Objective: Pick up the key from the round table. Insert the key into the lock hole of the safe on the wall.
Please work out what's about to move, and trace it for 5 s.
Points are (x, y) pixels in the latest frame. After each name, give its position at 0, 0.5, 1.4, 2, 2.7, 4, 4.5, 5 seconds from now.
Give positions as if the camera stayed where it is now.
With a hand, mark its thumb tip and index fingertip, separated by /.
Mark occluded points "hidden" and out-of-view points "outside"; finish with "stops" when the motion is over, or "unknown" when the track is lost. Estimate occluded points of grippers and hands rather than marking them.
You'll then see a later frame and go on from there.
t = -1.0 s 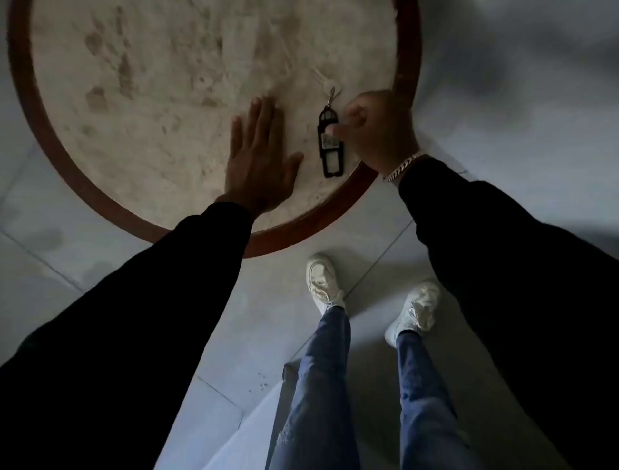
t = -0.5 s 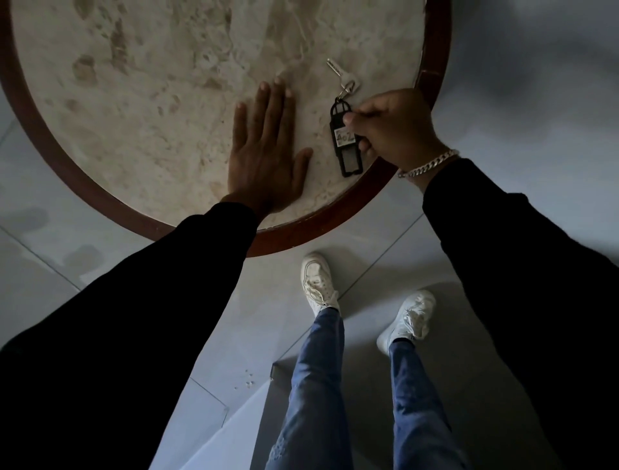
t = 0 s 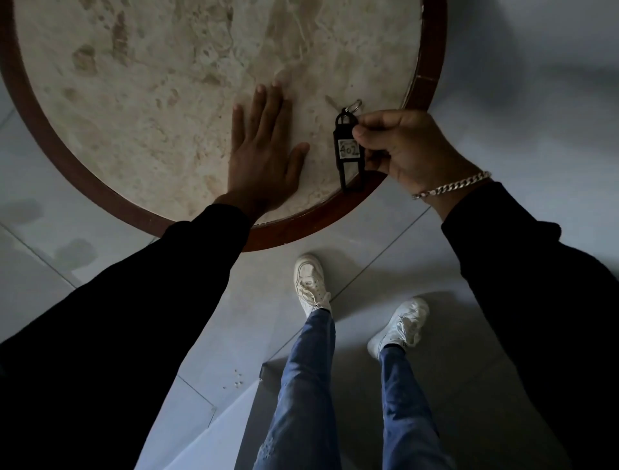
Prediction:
key with black tag labeled 402: (348, 142) (460, 158) hidden hidden hidden hidden hidden hidden
left hand: (305, 142)/(281, 96) (347, 115)/(323, 57) unknown
right hand: (354, 137)/(348, 130) (472, 138)/(468, 132) unknown

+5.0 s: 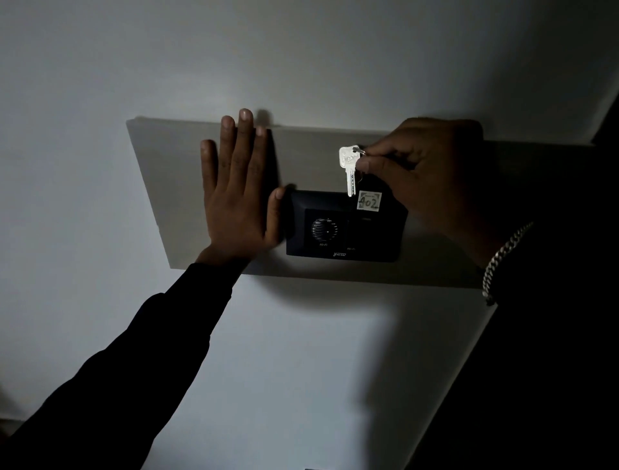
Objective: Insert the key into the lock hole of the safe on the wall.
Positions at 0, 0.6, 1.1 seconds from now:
key with black tag labeled 402: (367, 191) (365, 192) (364, 203)

